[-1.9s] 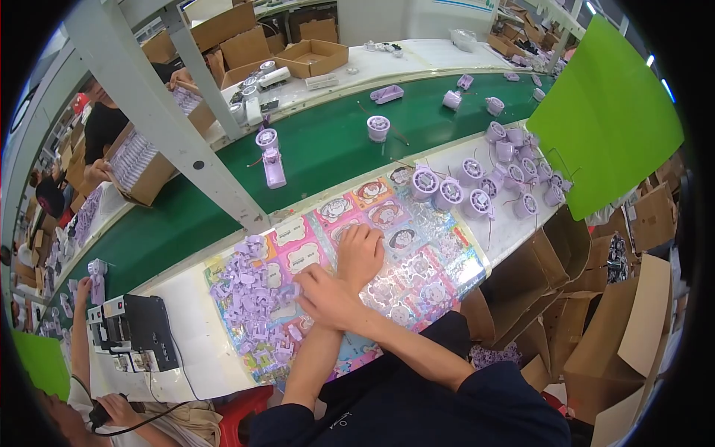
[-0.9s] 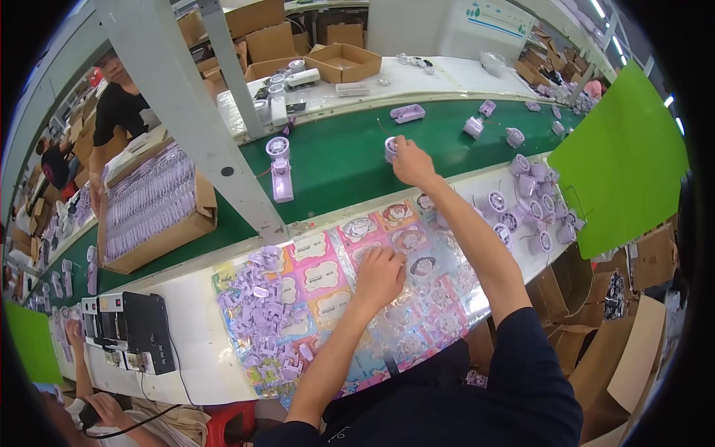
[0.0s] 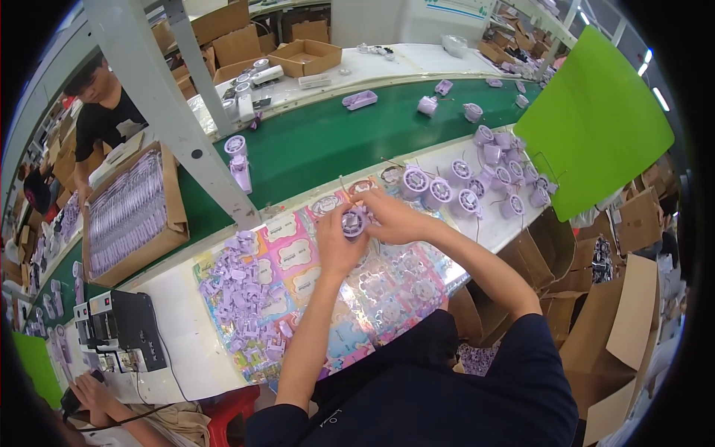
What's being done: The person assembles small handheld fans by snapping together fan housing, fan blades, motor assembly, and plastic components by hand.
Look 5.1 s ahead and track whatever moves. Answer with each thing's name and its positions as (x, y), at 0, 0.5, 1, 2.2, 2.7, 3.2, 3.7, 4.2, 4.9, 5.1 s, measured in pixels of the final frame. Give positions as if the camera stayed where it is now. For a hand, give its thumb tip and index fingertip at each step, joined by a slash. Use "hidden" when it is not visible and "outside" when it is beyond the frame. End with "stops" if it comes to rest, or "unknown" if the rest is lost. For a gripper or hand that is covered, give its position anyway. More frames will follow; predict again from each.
round purple fan head: (353, 222) (359, 230) (363, 234) (363, 235) (360, 237) (352, 247) (317, 226) (329, 222) (382, 239) (405, 255)
purple fan handle shell: (360, 99) (360, 99) (360, 99) (360, 99) (360, 99) (360, 99) (360, 99) (296, 120) (334, 227) (334, 227)
small purple plastic connector: hidden (390, 229) (384, 236) (379, 234) (375, 224) (349, 219) (315, 212) (331, 212) (382, 228) (415, 247)
left hand: (364, 231)/(345, 203) (365, 242)/(356, 213) (362, 247)/(367, 219) (365, 248)/(368, 218) (376, 238)/(364, 223) (340, 223)/(345, 222) (309, 214)/(311, 216) (325, 219)/(322, 215) (368, 242)/(364, 222) (363, 262)/(366, 219)
right hand: (368, 227)/(354, 199) (391, 233)/(385, 222) (386, 240)/(378, 232) (386, 235)/(367, 226) (378, 226)/(373, 214) (353, 222)/(348, 213) (316, 172)/(313, 169) (314, 144)/(311, 133) (372, 277)/(383, 232) (389, 271)/(401, 240)

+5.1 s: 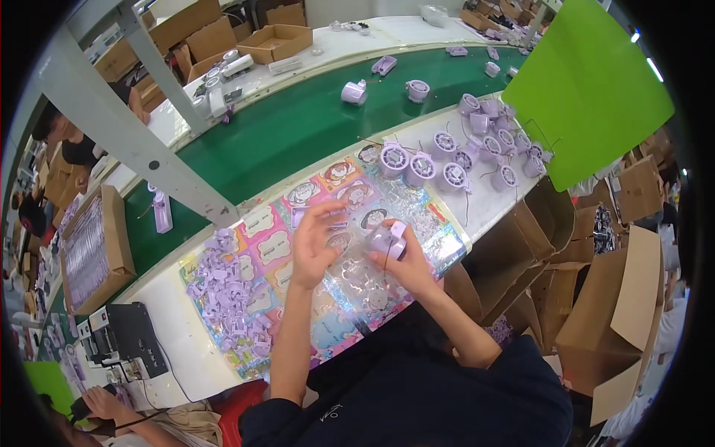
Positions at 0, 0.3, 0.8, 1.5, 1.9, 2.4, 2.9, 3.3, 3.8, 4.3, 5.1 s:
round purple fan head: (384, 240) (394, 244) (362, 240) (343, 230) (333, 222) (331, 224) (305, 181) (301, 177) (225, 150) (191, 160) (191, 160)
purple fan handle shell: (304, 219) (335, 219) (349, 242) (338, 233) (338, 244) (343, 236) (314, 223) (314, 217) (261, 171) (231, 180) (231, 180)
round purple fan head: (354, 93) (354, 93) (354, 93) (354, 93) (354, 93) (354, 93) (354, 93) (354, 93) (354, 93) (293, 115) (323, 215)
small purple plastic connector: (398, 229) (380, 231) hidden hidden hidden hidden hidden hidden hidden hidden hidden
left hand: (340, 251)/(339, 205) (334, 233)/(330, 200) (347, 256)/(344, 224) (354, 242)/(349, 218) (347, 231)/(345, 218) (354, 238)/(349, 219) (326, 211)/(314, 196) (322, 210)/(304, 197) (293, 197)/(273, 188) (307, 203)/(297, 195) (348, 207)/(329, 191)
right hand: (371, 257)/(383, 222) (386, 256)/(400, 219) (379, 250)/(371, 219) (378, 232)/(352, 211) (381, 226)/(347, 206) (384, 230)/(351, 205) (350, 239)/(346, 219) (330, 261)/(325, 248) (289, 186)/(284, 178) (314, 121)/(303, 99) (268, 281)/(252, 268)

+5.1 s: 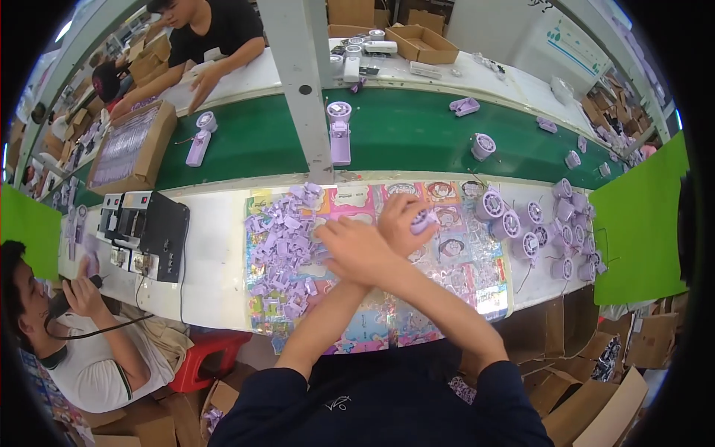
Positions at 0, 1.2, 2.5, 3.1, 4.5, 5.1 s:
round purple fan head: (422, 221) (421, 223) (429, 226) (419, 215) (438, 205) (464, 247)
purple fan handle shell: (465, 106) (465, 106) (465, 106) (465, 106) (465, 106) (401, 219)
small purple plastic connector: hidden (441, 226) (436, 228) (418, 213) (436, 212) (438, 244)
left hand: (434, 225)/(427, 202) (428, 239)/(428, 209) (429, 231)/(427, 208) (412, 216)/(402, 196) (413, 219)/(401, 190) (396, 230)/(403, 202)
right hand: (333, 253)/(325, 234) (442, 234)/(442, 226) (433, 235)/(435, 226) (423, 216)/(424, 209) (416, 262)/(426, 224) (442, 265)/(467, 236)

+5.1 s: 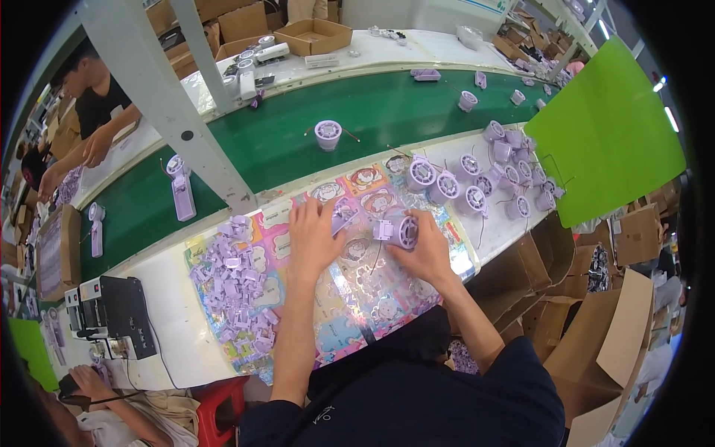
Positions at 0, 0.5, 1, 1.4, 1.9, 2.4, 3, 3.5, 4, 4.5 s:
round purple fan head: (402, 230) (388, 225) (385, 219) (376, 214) (373, 217) (382, 211) (359, 180) (337, 150) (313, 103) (313, 103)
purple fan handle shell: (341, 216) (359, 233) (353, 230) (346, 225) (345, 224) (355, 232) (346, 222) (338, 192) (297, 130) (297, 130)
round purple fan head: (327, 134) (327, 134) (327, 134) (327, 134) (327, 134) (327, 134) (327, 134) (327, 134) (257, 153) (300, 179)
left hand: (336, 230)/(333, 201) (356, 248)/(356, 217) (366, 239)/(359, 218) (360, 230)/(352, 213) (363, 236)/(355, 212) (368, 235)/(361, 210) (355, 214)/(343, 197) (353, 210)/(334, 188) (349, 212)/(334, 193) (343, 202)/(296, 176)
right hand: (393, 248)/(408, 212) (393, 239)/(387, 204) (394, 232)/(378, 199) (392, 222)/(370, 195) (387, 222)/(372, 199) (390, 223)/(376, 189) (381, 225)/(388, 204) (350, 223)/(355, 217) (275, 158)/(267, 133) (313, 188)/(312, 158)

